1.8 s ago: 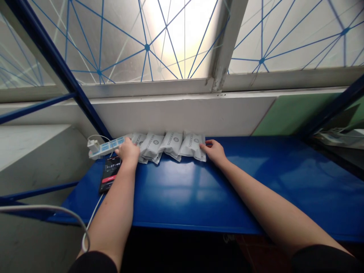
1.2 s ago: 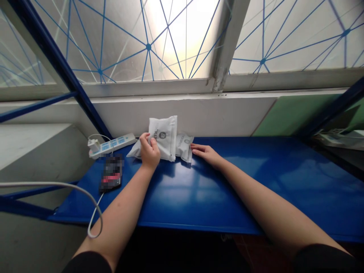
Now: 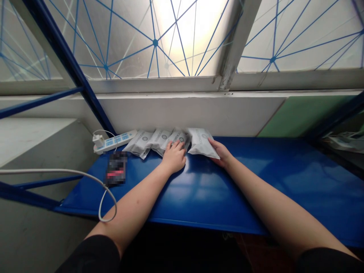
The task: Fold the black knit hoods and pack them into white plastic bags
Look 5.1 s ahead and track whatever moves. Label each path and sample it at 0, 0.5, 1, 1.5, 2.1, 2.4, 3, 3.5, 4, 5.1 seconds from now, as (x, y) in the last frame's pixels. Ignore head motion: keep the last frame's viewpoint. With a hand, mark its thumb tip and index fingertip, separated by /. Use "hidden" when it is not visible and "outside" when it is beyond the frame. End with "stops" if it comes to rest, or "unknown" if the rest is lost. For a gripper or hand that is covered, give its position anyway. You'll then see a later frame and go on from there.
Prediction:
white plastic bag: (202, 143) (196, 144) (197, 146) (187, 145) (184, 142) (186, 151) (185, 147) (182, 142) (182, 145) (184, 145)
left hand: (184, 156)/(187, 151) (186, 155)/(192, 147) (192, 157)/(195, 156) (177, 143)/(180, 147) (164, 136)/(165, 139) (166, 138)/(172, 141) (177, 146)/(177, 136) (178, 143)/(175, 136) (182, 144)/(182, 143) (183, 144)/(184, 145)
right hand: (206, 138)/(201, 140) (193, 149)/(192, 148) (192, 158)/(189, 158) (199, 148)/(198, 149) (206, 141)/(207, 145) (200, 147)/(201, 150) (198, 145)/(200, 144) (193, 156)/(193, 153) stops

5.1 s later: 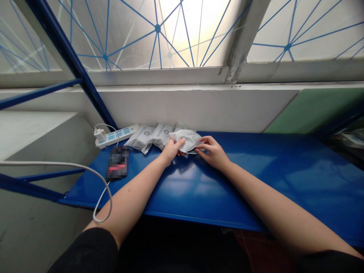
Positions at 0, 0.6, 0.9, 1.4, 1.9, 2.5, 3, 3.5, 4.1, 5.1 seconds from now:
white plastic bag: (187, 140) (185, 140) (185, 140) (186, 141) (186, 142) (191, 146) (190, 147) (181, 139) (167, 129) (191, 145)
black knit hood: hidden (192, 148) (193, 149) (193, 150) (195, 149) hidden hidden (195, 147) (183, 164) (186, 171)
left hand: (186, 139)/(187, 140) (186, 138)/(186, 142) (187, 139)/(186, 142) (188, 141)/(187, 144) (188, 139)/(189, 139) (190, 143)/(191, 148) (187, 141)/(191, 140) (172, 133)/(176, 133) (148, 125)/(155, 119) (175, 139)/(174, 132)
right hand: (197, 150)/(196, 150) (196, 152)/(192, 145) (197, 152)/(192, 146) (197, 151)/(193, 147) (198, 151)/(193, 143) (198, 151)/(195, 148) (193, 161)/(191, 147) (200, 154)/(196, 145) (194, 172)/(186, 173) (205, 140)/(203, 141)

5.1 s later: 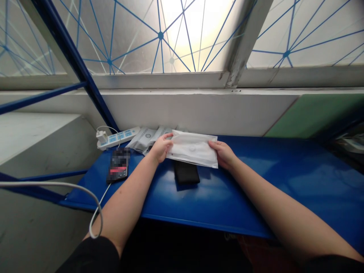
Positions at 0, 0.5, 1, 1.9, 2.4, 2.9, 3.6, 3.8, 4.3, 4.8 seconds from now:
white plastic bag: (192, 149) (191, 154) (188, 148) (212, 140) stops
black knit hood: (187, 172) (187, 172) (187, 172) (193, 168) (194, 169) (194, 169) (192, 166) (183, 164) (197, 170) (197, 169)
left hand: (177, 142)/(176, 135) (175, 140)/(174, 137) (167, 136)/(166, 135) (191, 155)/(192, 152) (189, 155)/(190, 153) (187, 149)/(187, 155) (179, 146)/(182, 148) (180, 147)/(182, 149) (179, 149)/(182, 151) (185, 159)/(186, 159)
right hand: (207, 143)/(204, 144) (204, 148)/(202, 149) (205, 160)/(204, 160) (232, 142)/(232, 140) (230, 144)/(230, 144) (231, 144)/(230, 145) (187, 166)/(191, 153) (177, 172)/(182, 153) (210, 154)/(206, 142) (185, 177)/(188, 169)

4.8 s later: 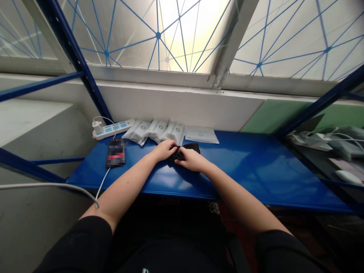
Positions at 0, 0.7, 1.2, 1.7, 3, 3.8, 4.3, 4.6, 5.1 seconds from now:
white plastic bag: (139, 131) (139, 131) (139, 131) (139, 131) (141, 127) (159, 122) (182, 133) stops
black knit hood: (185, 154) (186, 155) (182, 154) (183, 154) (183, 163) stops
left hand: (176, 148)/(177, 148) (167, 140)/(168, 141) (168, 138)/(168, 139) (171, 143)/(170, 142) (144, 132)/(135, 127) (159, 127)/(147, 121) (182, 150)/(181, 132) (179, 141)/(184, 137) (181, 143)/(185, 140)
right hand: (176, 161)/(178, 155) (195, 145)/(196, 140) (194, 141)/(198, 141) (193, 149)/(197, 147) (187, 152)/(189, 151) (186, 149)/(186, 147) (186, 142)/(188, 140) (187, 140)/(186, 137) (187, 145)/(184, 142)

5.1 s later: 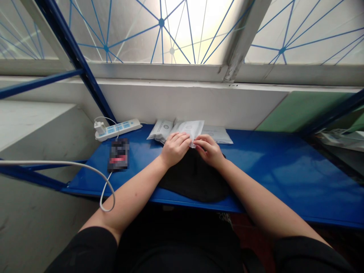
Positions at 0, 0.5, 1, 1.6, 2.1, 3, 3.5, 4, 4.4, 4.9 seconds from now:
white plastic bag: (189, 131) (193, 134) (189, 135) (185, 135) (185, 137) (173, 126) (182, 120) (189, 146) (183, 142) (210, 127)
black knit hood: hidden hidden (190, 134) (191, 143) (190, 146) (188, 152) (183, 165) stops
left hand: (189, 145)/(193, 142) (185, 143)/(191, 145) (172, 132)/(172, 135) (180, 139)/(183, 139) (188, 145)/(190, 145) (146, 123)/(153, 124) (161, 127)/(158, 124) (176, 132)/(175, 135) (167, 127)/(166, 132) (163, 129)/(164, 131)
right hand: (196, 147)/(191, 144) (200, 141)/(197, 142) (208, 135)/(208, 136) (194, 146)/(194, 147) (196, 144)/(192, 133) (197, 164)/(197, 155) (205, 137)/(194, 140) (198, 142)/(196, 139) (198, 144)/(195, 139) (227, 129)/(229, 129)

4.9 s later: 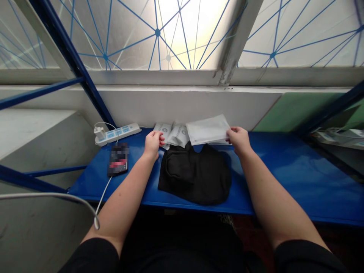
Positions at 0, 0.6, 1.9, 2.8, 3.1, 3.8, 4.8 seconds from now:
white plastic bag: (208, 130) (212, 136) (215, 137) stops
white plastic bag: (163, 131) (163, 131) (163, 131) (163, 131) (163, 131) (163, 131) (153, 118)
black knit hood: (180, 165) (180, 165) (191, 160) (192, 159) (191, 175) (182, 182) (182, 182)
left hand: (162, 132)/(162, 134) (168, 137)/(169, 143) (181, 153)/(179, 152) (161, 135)/(162, 138) (169, 145)/(167, 145) (159, 138)/(156, 133) (144, 126)/(144, 127)
right hand: (225, 130)/(226, 130) (207, 137)/(209, 133) (202, 162)/(201, 154) (232, 168)/(231, 165) (231, 163)/(232, 159) (212, 159)/(209, 151) (166, 153)/(165, 143)

